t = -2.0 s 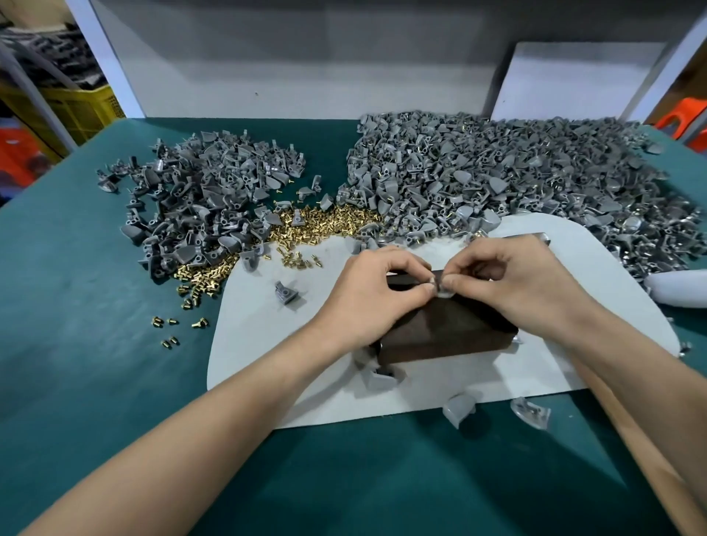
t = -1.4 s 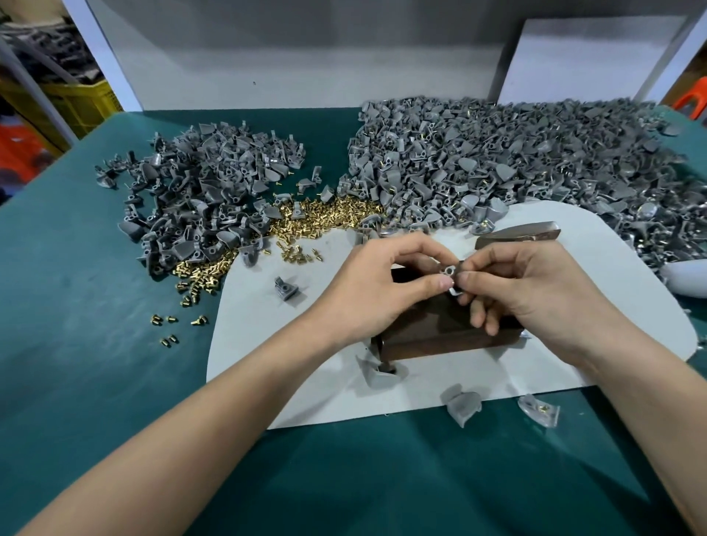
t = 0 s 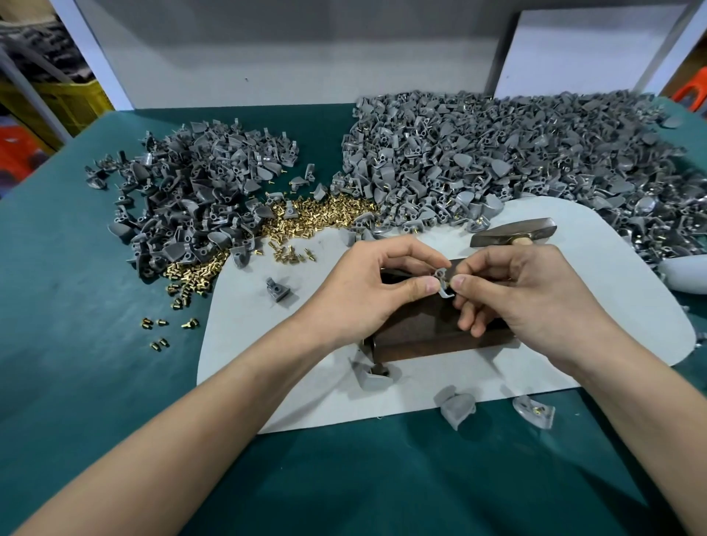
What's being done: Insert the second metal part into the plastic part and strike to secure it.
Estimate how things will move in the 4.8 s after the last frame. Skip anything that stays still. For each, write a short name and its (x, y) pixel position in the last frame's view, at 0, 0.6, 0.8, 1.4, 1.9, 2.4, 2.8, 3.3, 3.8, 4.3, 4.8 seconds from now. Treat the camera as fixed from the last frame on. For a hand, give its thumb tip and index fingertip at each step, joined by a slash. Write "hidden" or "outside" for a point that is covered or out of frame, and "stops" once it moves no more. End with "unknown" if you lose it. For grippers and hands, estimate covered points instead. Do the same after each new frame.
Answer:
wooden-handled hammer: (521, 239) (521, 239) (521, 239) (521, 239) (521, 239) (521, 239) (521, 239) (563, 264) (659, 216) (555, 271) (546, 282)
left hand: (435, 283)/(445, 267) (439, 284)/(446, 268) (439, 285)/(447, 269) (438, 285)/(444, 271) (437, 286)/(443, 272) (440, 285)/(447, 273) (440, 293)/(442, 270) (444, 290)/(443, 285) stops
right hand: (446, 281)/(450, 289) (446, 280)/(450, 287) (447, 281)/(450, 288) (445, 282)/(450, 289) (445, 280)/(449, 289) (445, 282)/(447, 290) (501, 242)/(495, 259) (542, 279)/(545, 277) (614, 252)/(598, 227) (541, 275)/(530, 283) (514, 275)/(523, 294)

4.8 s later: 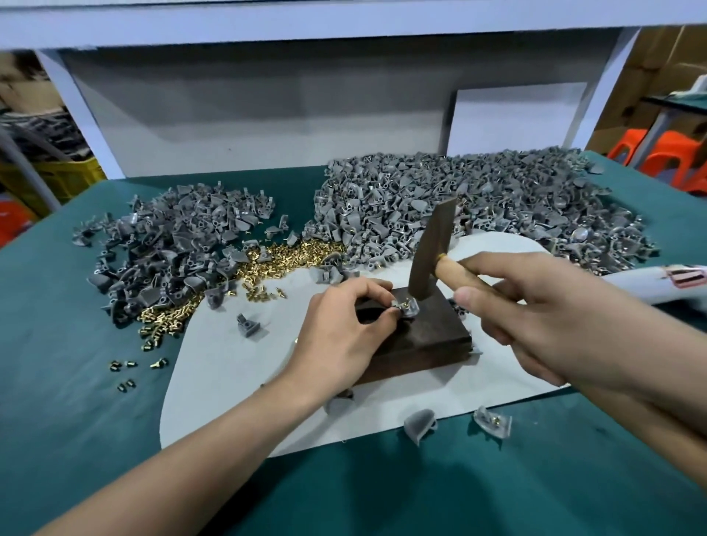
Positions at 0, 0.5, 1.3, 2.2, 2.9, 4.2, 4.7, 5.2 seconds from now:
wooden-handled hammer: (460, 277) (463, 267) (435, 291) (438, 282) (486, 292) (485, 285) (437, 272) (409, 236)
gray plastic clip: (407, 308) (409, 305) (405, 315) (409, 307) (431, 266) (395, 294) (391, 298) (398, 301)
small brass rivet: (407, 304) (409, 301) hidden hidden (425, 259) hidden hidden (396, 298)
left hand: (397, 308)/(398, 309) (399, 310)/(402, 308) (394, 313)/(398, 317) (395, 309)/(400, 313) (418, 278)/(412, 282) (392, 295)/(394, 288) (389, 301)/(384, 298) (393, 305)/(384, 302)
right hand: (449, 284)/(459, 301) (454, 276)/(470, 294) (429, 282)/(435, 299) (435, 276)/(415, 261) (482, 272)/(477, 282) (491, 281)/(466, 290) (438, 275)/(420, 286) (412, 255)/(387, 219)

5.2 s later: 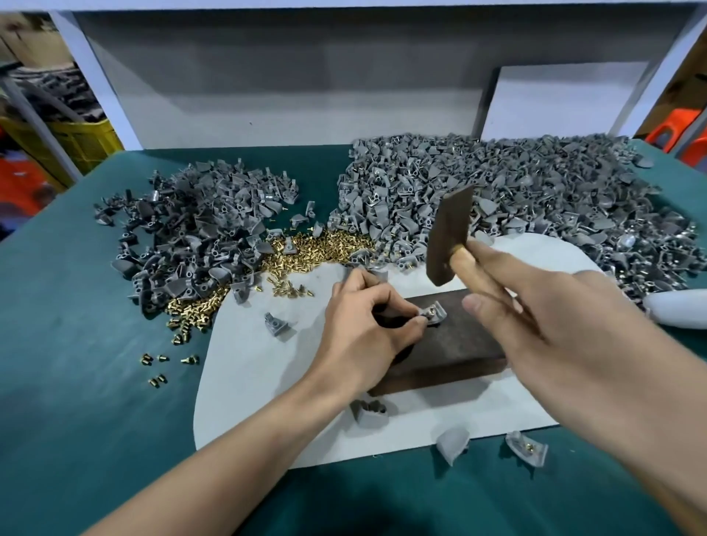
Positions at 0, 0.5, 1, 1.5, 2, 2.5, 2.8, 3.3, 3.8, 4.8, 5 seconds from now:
wooden-handled hammer: (473, 274) (439, 287) (430, 310) (481, 277) (515, 303) (524, 312) (524, 308) (520, 317) (495, 315) (511, 311) (501, 317)
gray plastic clip: (433, 314) (434, 313) (429, 319) (434, 314) (421, 281) (449, 289) (452, 294) (431, 299) (420, 314) stops
small brass rivet: (432, 312) (433, 311) (433, 311) (433, 312) (419, 276) (446, 280) (448, 284) hidden hidden hidden hidden
left hand: (426, 317)/(420, 317) (433, 317)/(422, 321) (430, 319)/(420, 321) (430, 317)/(418, 320) (414, 282)/(409, 281) (441, 263)/(444, 285) (443, 270)/(444, 290) (428, 296)/(420, 296) (423, 311)/(422, 315) (422, 316)/(421, 320) (422, 318)/(423, 321)
right hand: (469, 289)/(437, 239) (446, 315)/(429, 240) (448, 330)/(419, 274) (465, 290)/(447, 267) (530, 309)/(519, 338) (562, 328)/(518, 337) (564, 328)/(505, 337) (534, 337)/(520, 356) (473, 323)/(450, 318) (478, 315)/(456, 307) (473, 323)/(454, 325)

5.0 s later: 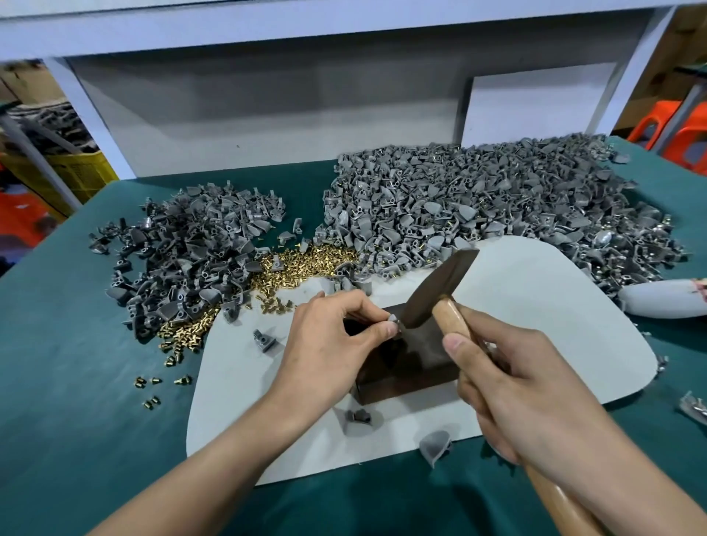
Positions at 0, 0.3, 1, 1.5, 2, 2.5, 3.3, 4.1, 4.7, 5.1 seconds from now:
wooden-handled hammer: (452, 322) (437, 335) (504, 286) (475, 316) stops
gray plastic clip: (394, 323) (391, 319) (387, 337) (386, 336) (370, 335) (373, 341) (380, 338) stops
small brass rivet: hidden hidden (387, 319) (387, 317) hidden hidden (380, 332) (372, 333) stops
left hand: (400, 324)/(398, 328) (399, 323)/(393, 328) (387, 338)/(383, 333) (382, 337)/(378, 332) (376, 337)/(369, 317) (372, 329)/(373, 324) (373, 335)/(372, 320) (371, 336)/(371, 332) stops
right hand: (442, 327)/(423, 330) (426, 340)/(409, 339) (508, 301)/(499, 251) (384, 302)/(377, 300) (368, 331)/(371, 314) (362, 334)/(363, 320) (384, 329)/(386, 331) (377, 335)/(375, 338) stops

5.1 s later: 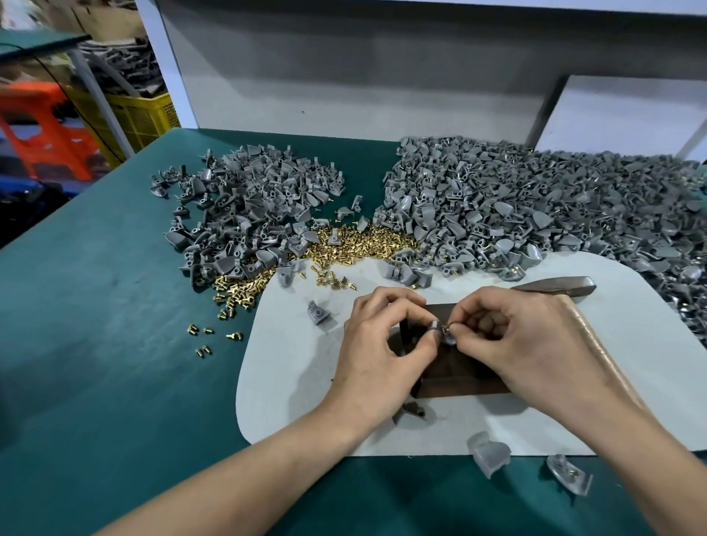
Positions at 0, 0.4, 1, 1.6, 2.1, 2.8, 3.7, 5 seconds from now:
wooden-handled hammer: (592, 340) (592, 340) (592, 340) (592, 340) (588, 348) (535, 338) (550, 305) (650, 352)
gray plastic clip: (444, 334) (444, 334) (441, 331) (444, 332) (450, 331) (444, 330) (446, 328) (621, 319)
small brass rivet: (446, 329) (446, 328) (444, 328) (445, 328) (447, 324) (444, 325) (446, 326) (620, 302)
left hand: (438, 332)/(438, 330) (437, 332)/(436, 331) (439, 333)/(436, 330) (437, 331)/(436, 330) (438, 325)/(439, 334) (436, 330)/(436, 325) (434, 330)/(439, 333) (601, 318)/(618, 322)
right hand: (442, 332)/(448, 338) (444, 331)/(448, 335) (441, 332)/(444, 335) (442, 336)/(440, 332) (565, 355)/(579, 317) (512, 348)/(491, 332) (521, 319)/(505, 270) (622, 312)/(610, 314)

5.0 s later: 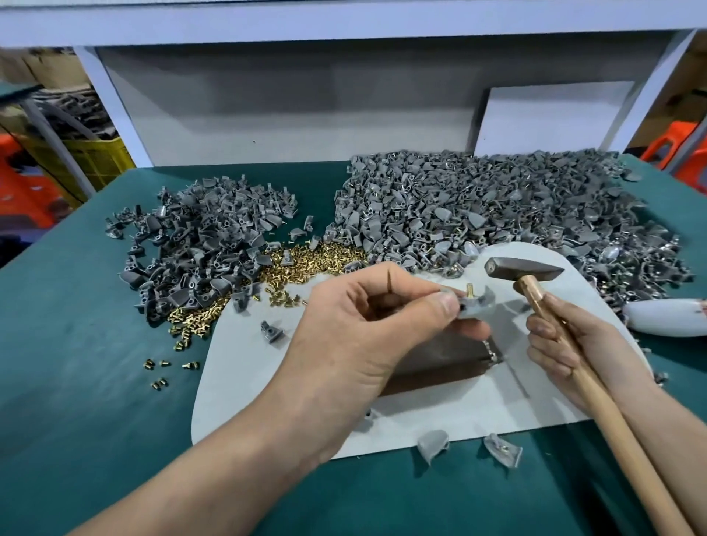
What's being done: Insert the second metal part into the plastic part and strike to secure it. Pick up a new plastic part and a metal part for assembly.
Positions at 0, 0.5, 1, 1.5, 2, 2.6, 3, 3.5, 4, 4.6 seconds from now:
wooden-handled hammer: (558, 329) (549, 327) (545, 348) (538, 352) stops
gray plastic clip: (472, 304) (570, 171) (421, 227) hidden hidden hidden hidden hidden hidden hidden
small brass rivet: (470, 291) (567, 159) hidden hidden hidden hidden hidden hidden hidden hidden
gray plastic clip: hidden hidden hidden hidden (252, 232) (390, 263) (423, 302) (402, 331) stops
small brass rivet: hidden hidden hidden hidden hidden hidden hidden hidden (316, 255) (430, 260)
left hand: (460, 306)/(468, 307) (553, 173)/(587, 189) (423, 243)/(424, 229) (329, 198)/(335, 194) (246, 222)/(256, 227) (395, 266)/(398, 259) (409, 305)/(424, 300) (326, 248)/(338, 227) (311, 253)/(315, 250) (425, 266)/(432, 260)
right hand: (539, 297)/(530, 300) (533, 304)/(523, 303) (518, 317)/(508, 309) (546, 319)/(537, 299) (536, 327)/(527, 309) (531, 329)/(523, 311) (531, 327)/(523, 310) (531, 325)/(521, 308) (532, 325)/(521, 305) (427, 269)/(432, 262)

